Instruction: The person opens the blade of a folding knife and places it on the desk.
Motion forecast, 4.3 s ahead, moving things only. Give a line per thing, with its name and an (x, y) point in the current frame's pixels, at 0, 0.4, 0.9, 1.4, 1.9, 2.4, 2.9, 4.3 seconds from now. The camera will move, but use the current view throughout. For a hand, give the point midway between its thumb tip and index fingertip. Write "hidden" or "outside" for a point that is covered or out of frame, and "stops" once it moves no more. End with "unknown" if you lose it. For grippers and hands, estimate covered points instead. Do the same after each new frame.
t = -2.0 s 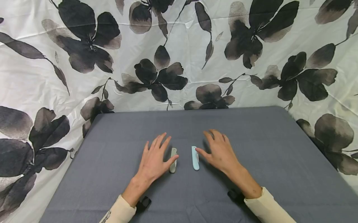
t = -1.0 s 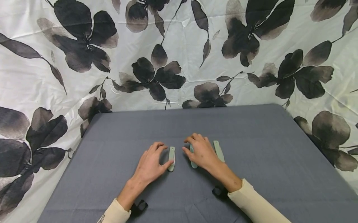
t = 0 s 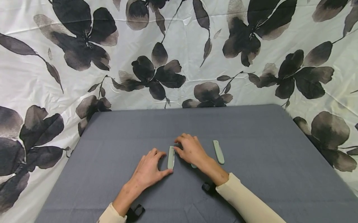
sage green folding knife: (171, 158) (171, 158) (171, 159) (170, 153) (170, 150) (168, 151) (167, 151) (166, 148)
left hand: (173, 164) (172, 164) (174, 164) (173, 158) (173, 156) (170, 150) stops

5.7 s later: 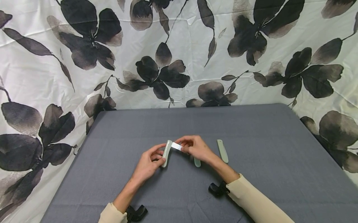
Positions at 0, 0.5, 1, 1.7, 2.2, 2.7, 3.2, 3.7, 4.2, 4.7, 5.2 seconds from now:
sage green folding knife: (168, 149) (168, 149) (165, 154) (166, 155) (166, 156) (169, 158) (169, 158) (169, 157) (170, 158) (170, 161) (167, 167)
left hand: (170, 153) (170, 154) (168, 157) (169, 158) (169, 159) (169, 161) (169, 161) (169, 161) (169, 162) (169, 164) (168, 166)

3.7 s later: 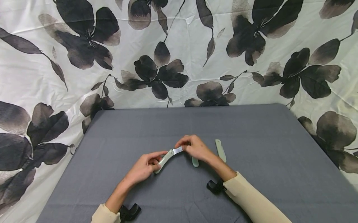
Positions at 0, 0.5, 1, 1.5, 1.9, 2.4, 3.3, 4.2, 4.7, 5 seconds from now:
sage green folding knife: (169, 155) (169, 156) (170, 159) (167, 165) (168, 169) (169, 165) (163, 153) (163, 160) (168, 157) (168, 157)
left hand: (168, 160) (168, 161) (168, 163) (167, 165) (168, 168) (169, 171) (169, 166) (169, 168) (172, 161) (180, 161)
right hand: (183, 148) (182, 148) (182, 149) (180, 150) (180, 148) (179, 142) (175, 138) (173, 140) (178, 140) (186, 140)

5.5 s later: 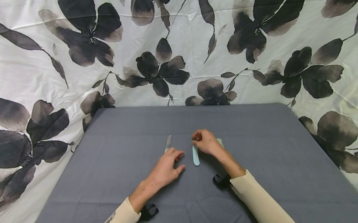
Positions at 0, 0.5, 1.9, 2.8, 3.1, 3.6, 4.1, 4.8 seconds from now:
light blue folding knife: (195, 154) (197, 152) (194, 147) (194, 147) (193, 147) stops
left hand: (189, 161) (194, 162) (196, 154) (196, 151) (193, 145) (193, 145) (193, 147) (191, 148)

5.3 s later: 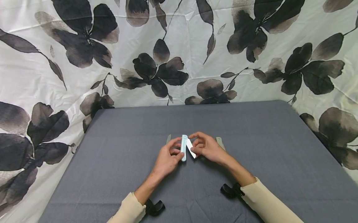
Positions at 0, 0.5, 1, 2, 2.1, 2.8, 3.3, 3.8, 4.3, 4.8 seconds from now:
left hand: (188, 146) (187, 146) (187, 149) (187, 153) (187, 153) (186, 154) stops
right hand: (194, 145) (194, 145) (196, 147) (197, 148) (198, 148) stops

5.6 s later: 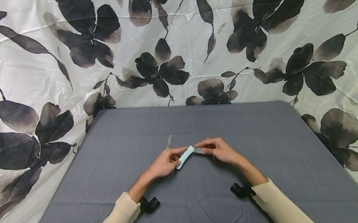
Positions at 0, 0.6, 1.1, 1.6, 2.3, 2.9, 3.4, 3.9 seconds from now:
light blue folding knife: (189, 152) (189, 152) (190, 152) (191, 154) (192, 158) (192, 160) (194, 154) (193, 153)
left hand: (189, 155) (189, 156) (189, 155) (190, 158) (191, 161) (190, 162) (195, 160) (196, 164)
right hand: (203, 148) (202, 148) (204, 148) (205, 150) (206, 152) (205, 152) (205, 138) (204, 135)

